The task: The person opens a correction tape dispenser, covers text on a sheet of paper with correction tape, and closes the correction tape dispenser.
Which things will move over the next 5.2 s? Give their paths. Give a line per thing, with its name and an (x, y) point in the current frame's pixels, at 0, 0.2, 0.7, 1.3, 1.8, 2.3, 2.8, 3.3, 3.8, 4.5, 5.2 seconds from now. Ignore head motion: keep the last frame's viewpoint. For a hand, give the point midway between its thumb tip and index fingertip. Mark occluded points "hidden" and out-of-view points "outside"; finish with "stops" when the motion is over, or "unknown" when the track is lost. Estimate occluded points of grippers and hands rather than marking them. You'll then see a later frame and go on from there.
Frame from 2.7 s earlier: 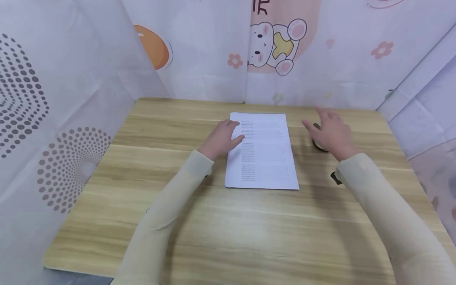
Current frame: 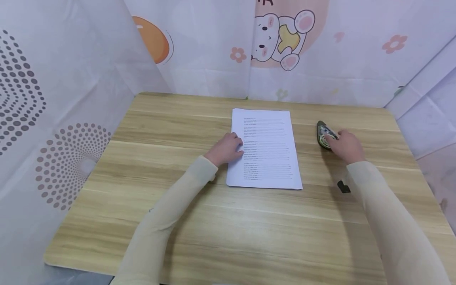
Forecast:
green and gray correction tape dispenser: (326, 135) (325, 135) (325, 135) (325, 135) (323, 134) (320, 135) (320, 134) (316, 134) (308, 134) (298, 135) (292, 136)
small dark dispenser cap: (320, 123) (320, 123) (320, 123) (320, 123) (316, 122) (309, 123) (307, 124) (302, 124) (292, 126) (282, 127) (275, 131)
right hand: (334, 134) (335, 135) (333, 140) (333, 138) (329, 134) (327, 131) (326, 130) (321, 130) (313, 129) (302, 130) (297, 133)

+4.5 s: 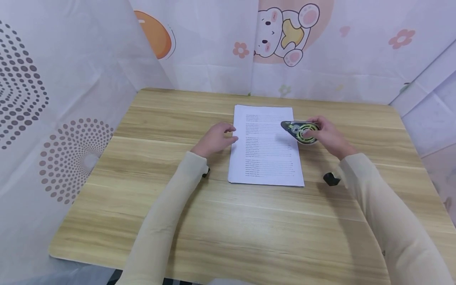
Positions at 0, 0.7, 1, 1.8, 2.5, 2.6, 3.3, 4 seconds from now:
green and gray correction tape dispenser: (301, 132) (295, 133) (292, 134) (285, 137) (280, 138) (280, 138) (276, 138) (275, 139)
small dark dispenser cap: (284, 124) (278, 128) (275, 128) (268, 134) (263, 135) (262, 136) (258, 137) (257, 136)
left hand: (235, 134) (235, 134) (237, 134) (242, 135) (250, 135) (251, 136) (255, 137) (259, 137)
right hand: (305, 128) (300, 130) (296, 131) (289, 133) (284, 134) (284, 134) (280, 135) (278, 135)

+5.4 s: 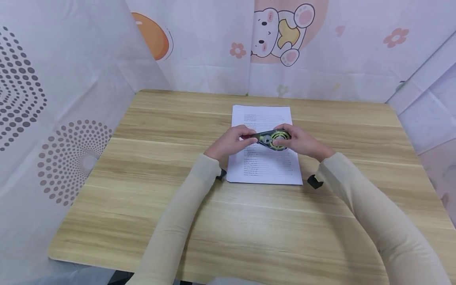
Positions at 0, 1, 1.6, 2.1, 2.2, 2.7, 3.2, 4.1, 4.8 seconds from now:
green and gray correction tape dispenser: (273, 140) (272, 139) (272, 141) (273, 141) (273, 141) (273, 140) (274, 139) (277, 138) (282, 138)
small dark dispenser cap: (254, 137) (253, 135) (253, 138) (253, 139) (253, 139) (254, 138) (254, 137) (250, 135) (232, 133)
left hand: (256, 139) (255, 137) (256, 141) (256, 143) (256, 142) (253, 140) (252, 138) (248, 136) (230, 133)
right hand: (272, 137) (272, 135) (270, 138) (271, 139) (272, 139) (272, 138) (273, 136) (276, 135) (281, 134)

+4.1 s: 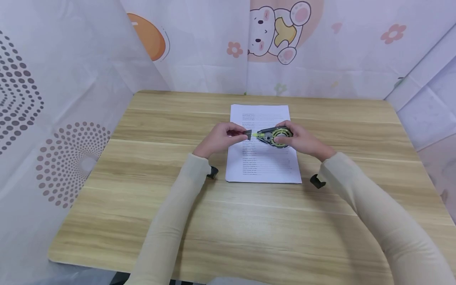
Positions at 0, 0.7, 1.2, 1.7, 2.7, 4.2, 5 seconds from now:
green and gray correction tape dispenser: (274, 137) (280, 137) (286, 136) (289, 136) (291, 137) stops
small dark dispenser cap: (247, 135) (230, 133) (212, 131) (198, 132) (182, 135) (182, 139) hidden
left hand: (246, 135) (228, 133) (209, 131) (194, 133) (177, 135) (175, 136) (189, 128)
right hand: (273, 134) (279, 133) (287, 131) (289, 131) (291, 132) stops

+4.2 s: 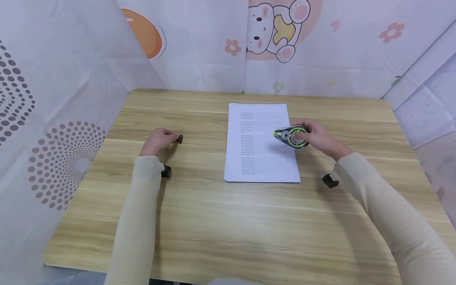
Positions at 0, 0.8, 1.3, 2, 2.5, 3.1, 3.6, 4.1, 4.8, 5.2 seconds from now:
left hand: (173, 136) (187, 127) (204, 127) (224, 135) (233, 140) (238, 146) (241, 150) (241, 154) stops

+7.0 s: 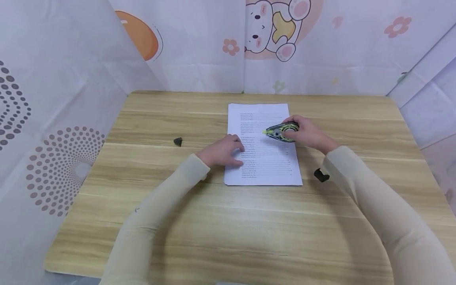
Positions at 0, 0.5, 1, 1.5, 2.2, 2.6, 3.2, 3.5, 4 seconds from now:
green and gray correction tape dispenser: (281, 132) (278, 130) (273, 130) (269, 129) (266, 130) stops
right hand: (283, 128) (279, 127) (275, 128) (271, 128) (268, 129) (267, 129) (264, 129) stops

